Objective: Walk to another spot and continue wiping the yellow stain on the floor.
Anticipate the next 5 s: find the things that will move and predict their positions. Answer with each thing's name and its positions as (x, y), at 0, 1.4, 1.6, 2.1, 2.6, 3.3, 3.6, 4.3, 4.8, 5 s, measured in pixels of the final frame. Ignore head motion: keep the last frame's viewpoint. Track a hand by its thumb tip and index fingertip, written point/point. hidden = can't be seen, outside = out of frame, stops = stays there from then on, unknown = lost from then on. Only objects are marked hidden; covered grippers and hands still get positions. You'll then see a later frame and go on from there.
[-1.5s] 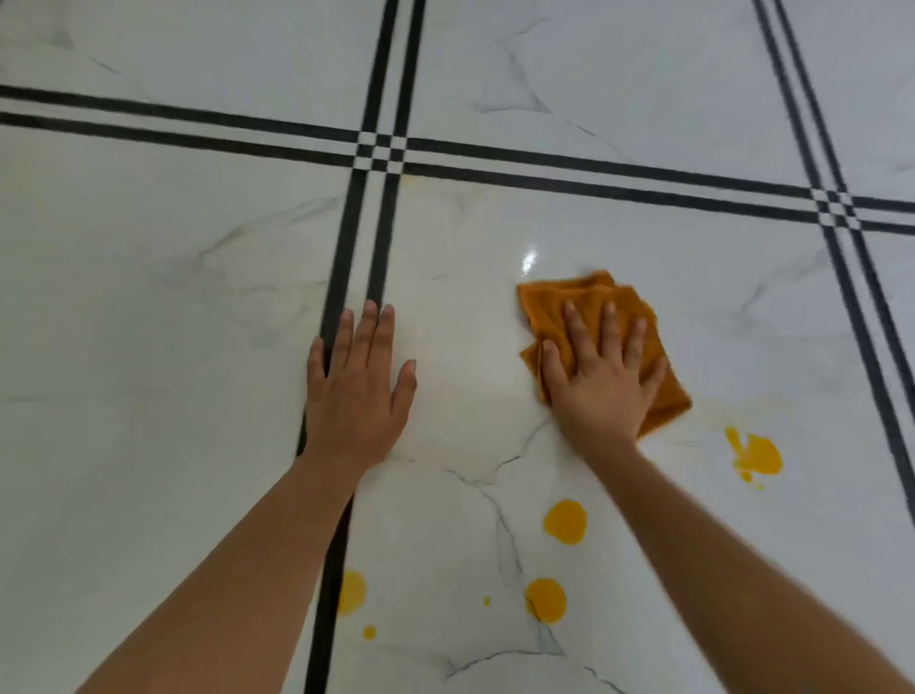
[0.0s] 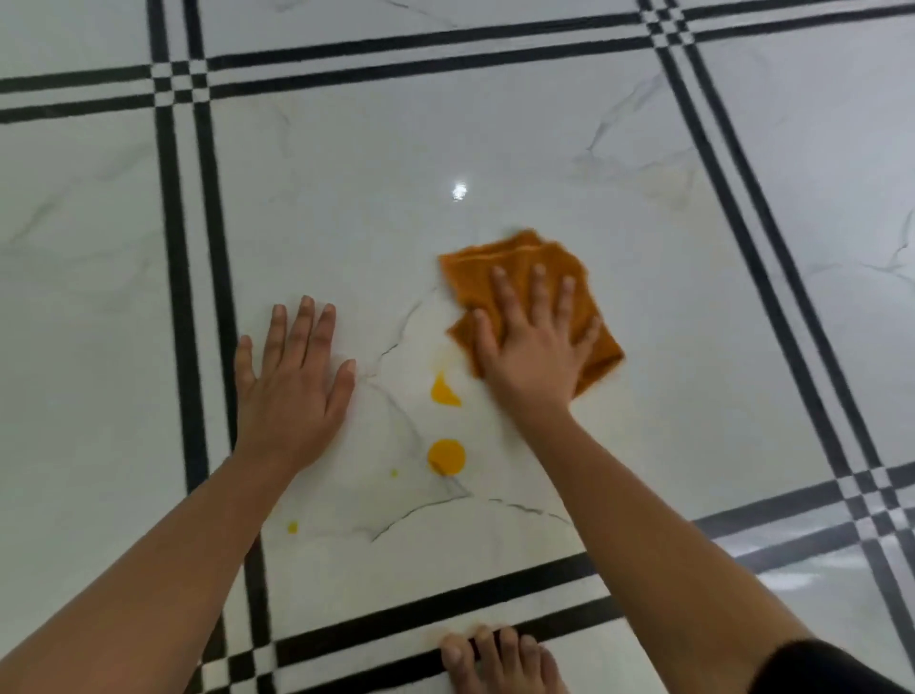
orange rag: (529, 315) (220, 470) (229, 507) (175, 516) (157, 526) (190, 311) (202, 189) (255, 153) (252, 346) (215, 435)
left hand: (345, 361)/(321, 308) (287, 480)/(218, 412) (316, 511)/(230, 452) (251, 521)/(159, 459) (247, 501)/(139, 470) (73, 375)/(36, 343) (107, 280)/(63, 246) (184, 205)/(147, 171) (120, 415)/(87, 376) (23, 545)/outside
right hand: (478, 316)/(499, 273) (329, 407)/(341, 356) (322, 411)/(336, 358) (304, 437)/(313, 376) (337, 431)/(348, 372) (153, 333)/(150, 255) (170, 201)/(174, 141) (209, 175)/(200, 120) (206, 384)/(205, 332) (189, 456)/(192, 455)

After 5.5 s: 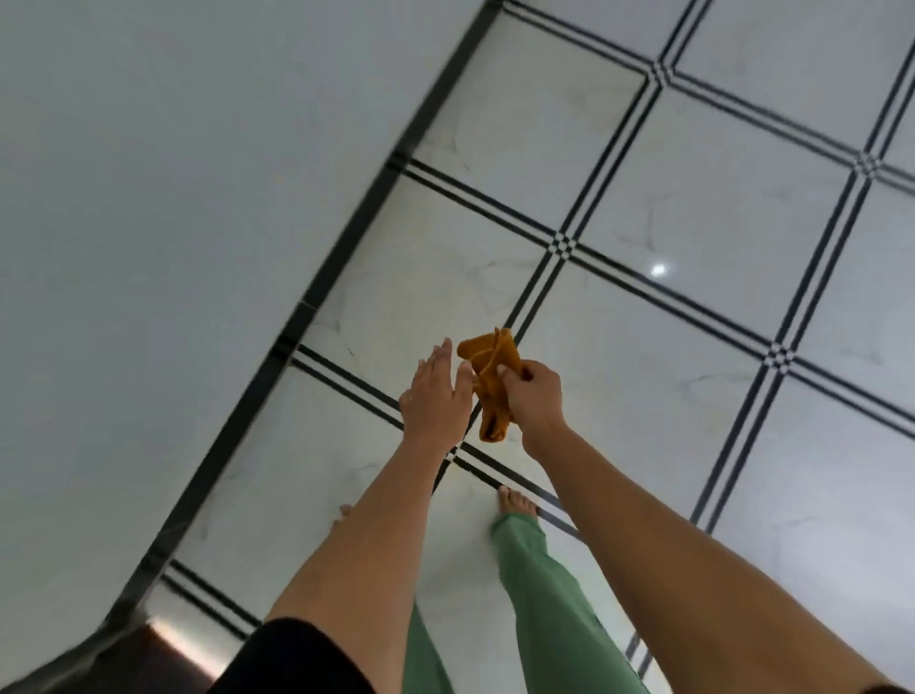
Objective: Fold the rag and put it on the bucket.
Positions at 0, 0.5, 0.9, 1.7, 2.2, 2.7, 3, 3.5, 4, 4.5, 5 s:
orange rag: (492, 376) (524, 560) outside outside hidden hidden hidden hidden hidden hidden hidden
left hand: (466, 359)/(447, 335) (441, 541)/(428, 473) outside unknown
right hand: (503, 366)/(499, 367) (480, 493)/(496, 494) unknown

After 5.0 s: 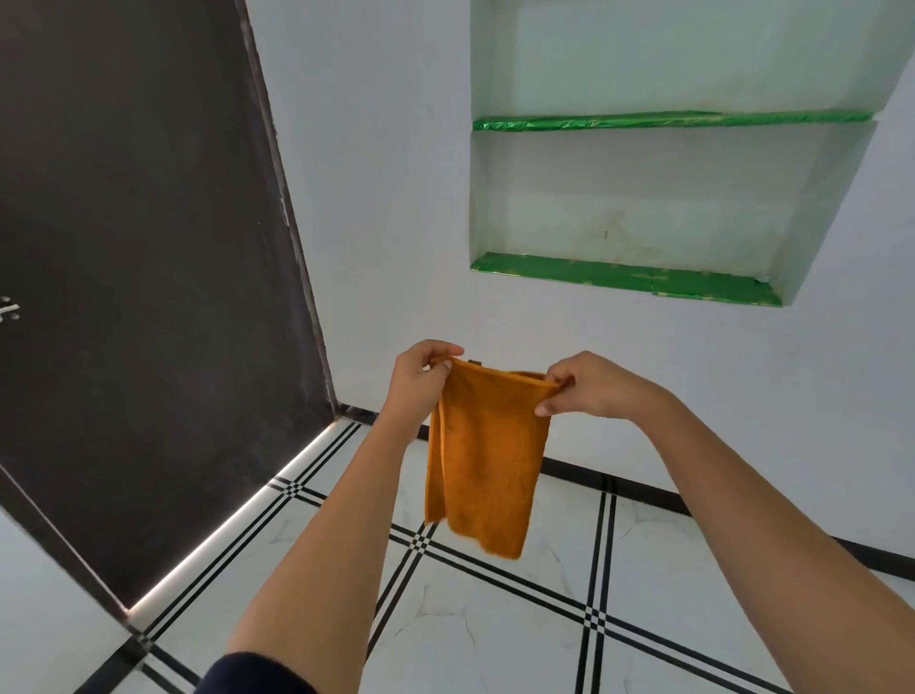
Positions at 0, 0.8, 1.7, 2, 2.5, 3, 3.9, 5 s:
orange rag: (488, 454) (525, 419) (508, 396) (492, 375) (509, 430) (510, 396) (507, 407) hidden
left hand: (445, 355)/(463, 346) (451, 347)/(462, 383) (465, 360)/(463, 341) (464, 326)/(464, 327) (485, 428)/(465, 375) (483, 374)/(478, 370) (480, 359)/(460, 344) unknown
right hand: (534, 408)/(539, 400) (518, 355)/(516, 339) (546, 366)/(538, 341) (545, 338)/(545, 329) (536, 427)/(527, 402) (535, 386)/(533, 364) (502, 389)/(510, 384) unknown

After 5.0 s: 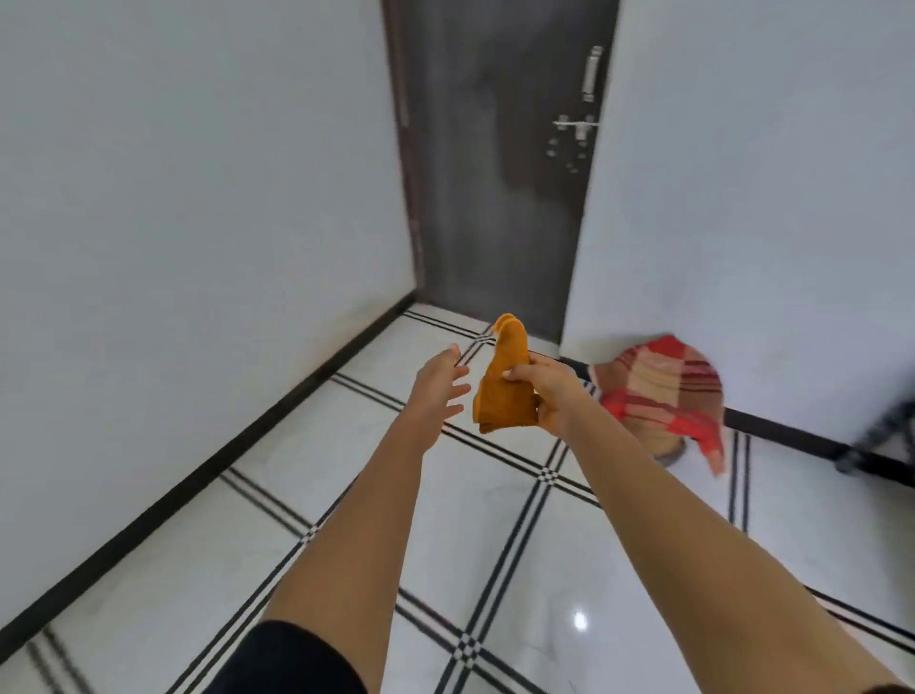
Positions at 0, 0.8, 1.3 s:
orange rag: (505, 379) (693, 313) (676, 348)
left hand: (456, 345)/(460, 354) (666, 288)/(667, 300) (657, 327)/(656, 338)
right hand: (496, 371)/(510, 354) (688, 312)/(691, 308) (677, 346)/(681, 350)

